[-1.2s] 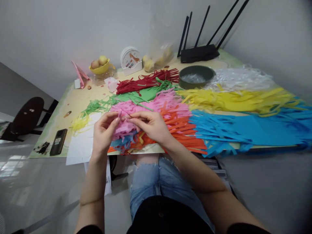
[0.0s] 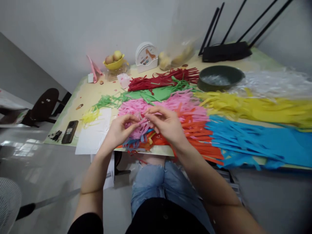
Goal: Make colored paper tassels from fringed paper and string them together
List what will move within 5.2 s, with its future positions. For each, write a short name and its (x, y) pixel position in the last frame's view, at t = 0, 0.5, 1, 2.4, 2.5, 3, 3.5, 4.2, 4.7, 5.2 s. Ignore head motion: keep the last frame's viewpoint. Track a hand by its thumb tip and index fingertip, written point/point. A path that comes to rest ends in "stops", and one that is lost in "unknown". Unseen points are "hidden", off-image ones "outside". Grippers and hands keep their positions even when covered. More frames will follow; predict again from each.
multicolored paper tassel garland: (139, 138) (131, 133) (132, 131) (139, 135) (137, 130) (136, 124) (135, 128) (139, 138) stops
pink fringed paper piece: (137, 118) (130, 117) (130, 116) hidden hidden hidden hidden hidden hidden hidden
yellow fringed paper piece: (90, 116) (89, 118) (104, 111) (137, 120) (133, 122) (134, 107) (133, 111) (140, 129) (138, 125) (137, 126)
green fringed paper piece: (107, 101) (107, 101) (107, 101) (107, 101) (107, 101) (105, 102) (109, 89) (131, 118) (130, 115) (130, 115)
white ribbon string with needle: (145, 116) (153, 111) (146, 110) (151, 112) (163, 105) (153, 105) (144, 107) (141, 110) stops
left hand: (141, 125)/(141, 125) (86, 110)/(86, 113) (99, 107)/(98, 111) (138, 125)/(138, 124) (132, 125)/(132, 125) (115, 102)/(113, 99) (108, 87)/(106, 85) (141, 117)/(140, 113) (133, 112)/(131, 107) (133, 114)/(133, 111)
right hand: (145, 113)/(150, 115) (152, 110)/(157, 111) (143, 110)/(146, 111) (155, 104)/(156, 107) (169, 97)/(168, 102) (153, 105)/(152, 108) (143, 108)/(143, 110) (141, 113)/(140, 112) (141, 117)/(139, 116) (139, 116)/(140, 117)

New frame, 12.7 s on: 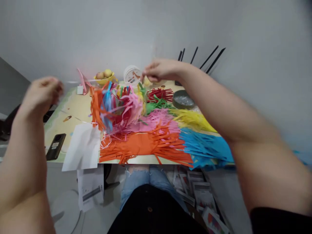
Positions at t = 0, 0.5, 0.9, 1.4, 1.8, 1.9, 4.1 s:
multicolored paper tassel garland: (118, 106) (129, 109) (129, 124) (115, 118) (53, 136) (58, 142) (102, 130)
white ribbon string with needle: (102, 81) (111, 95) (138, 125) (123, 82) (127, 71) (125, 78) (116, 118)
left hand: (62, 82)/(59, 89) (80, 98)/(81, 104) (135, 145)/(131, 151) (109, 94)/(107, 95) (53, 117)/(52, 114) (59, 127)/(56, 126) (119, 122)/(117, 117)

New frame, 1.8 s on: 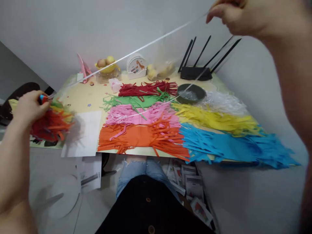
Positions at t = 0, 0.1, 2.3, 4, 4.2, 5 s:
multicolored paper tassel garland: (51, 122) (57, 129) (102, 118) (98, 114) (99, 114) (101, 115)
white ribbon string with needle: (132, 54) (128, 63) (116, 106) (107, 101) hidden hidden
left hand: (51, 102)/(49, 99) (58, 113)/(54, 112) (119, 111)/(118, 106) (111, 99)/(107, 96) (98, 97)/(95, 96) (79, 178)/(75, 181)
right hand: (221, 7)/(208, 19) (204, 18)/(197, 26) (109, 98)/(114, 96) (119, 122)/(115, 118) (119, 126)/(115, 121) (123, 184)/(119, 183)

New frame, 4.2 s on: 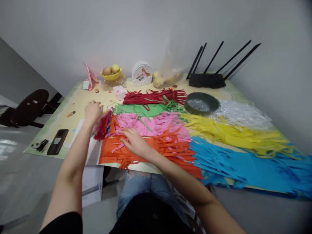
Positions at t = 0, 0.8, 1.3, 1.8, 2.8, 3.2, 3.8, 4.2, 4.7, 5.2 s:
white cardboard packaging envelope: (92, 185) (89, 186) (77, 201) (142, 176) (138, 174) (139, 166) (143, 172) (137, 165) (137, 152) (139, 167)
left hand: (100, 106)/(99, 105) (79, 189)/(75, 192) (72, 227)/(68, 230) (125, 172)/(114, 161) (128, 169)/(118, 167) (127, 166)/(127, 163) (122, 163)/(120, 174) (115, 157)/(116, 167) (121, 161)/(122, 157) (126, 165)/(122, 158)
right hand: (122, 139)/(118, 133) (123, 205)/(120, 202) (120, 206)/(118, 183) (155, 183)/(150, 176) (143, 175)/(145, 164) (155, 167)/(150, 161) (162, 157)/(162, 165) (154, 163)/(152, 166) (155, 166)/(157, 173) (159, 160)/(164, 153)

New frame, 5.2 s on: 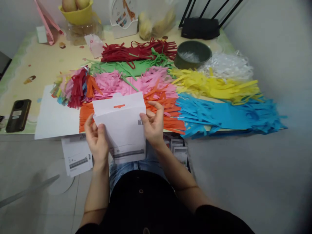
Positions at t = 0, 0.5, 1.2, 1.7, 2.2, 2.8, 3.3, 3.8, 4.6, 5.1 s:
white cardboard packaging envelope: (122, 127) (125, 132) (125, 131) (127, 135) (128, 145) (129, 148) (130, 146) (133, 144) (129, 140) (123, 133)
left hand: (104, 124)/(99, 120) (102, 125)/(98, 131) (102, 124)/(100, 125) (105, 126)/(102, 124) (100, 132)/(110, 132) (121, 131)/(119, 129) (124, 132)/(120, 129) (122, 123)/(123, 123) (115, 113)/(115, 109) (95, 134)/(96, 131)
right hand: (142, 112)/(148, 106) (145, 115)/(149, 117) (145, 116)/(149, 115) (145, 117)/(149, 116) (149, 121)/(141, 130) (133, 130)/(124, 129) (131, 127)/(123, 124) (133, 123)/(127, 117) (126, 116)/(123, 109) (127, 112)/(121, 107)

